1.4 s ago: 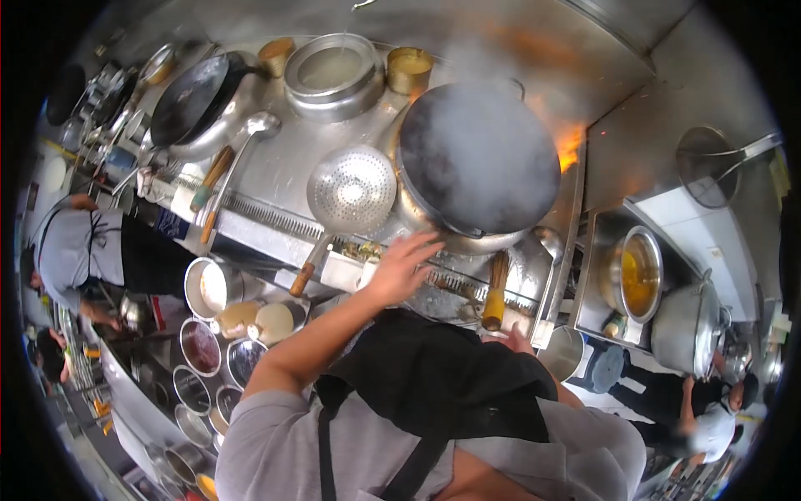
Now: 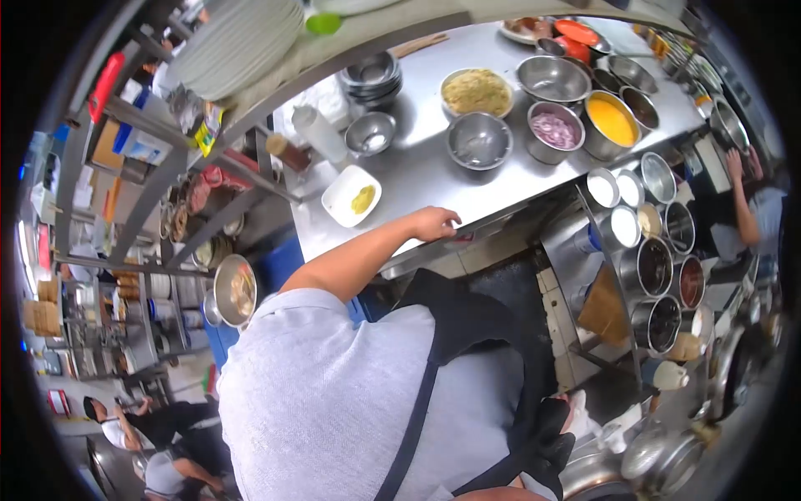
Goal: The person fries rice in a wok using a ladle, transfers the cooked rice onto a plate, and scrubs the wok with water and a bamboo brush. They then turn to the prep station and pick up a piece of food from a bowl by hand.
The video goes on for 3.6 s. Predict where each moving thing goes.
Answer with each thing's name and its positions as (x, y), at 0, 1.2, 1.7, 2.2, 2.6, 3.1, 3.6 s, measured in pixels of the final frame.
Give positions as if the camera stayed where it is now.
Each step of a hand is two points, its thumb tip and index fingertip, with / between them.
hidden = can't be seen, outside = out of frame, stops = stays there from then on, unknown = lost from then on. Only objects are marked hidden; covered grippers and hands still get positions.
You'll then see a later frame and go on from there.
piece of yellow food: (363, 199) (363, 199) (361, 198) (357, 198) (315, 123) hidden hidden
left hand: (452, 234)/(458, 224) (361, 197)/(366, 185) (354, 196)/(352, 189) (349, 201)/(347, 199) (321, 135)/(294, 122) unknown
right hand: (572, 401)/(562, 399) (578, 383)/(585, 371) (575, 388)/(583, 377) (583, 347)/(586, 338) (587, 347)/(589, 339) (574, 376)/(576, 368) (554, 415)/(557, 408)

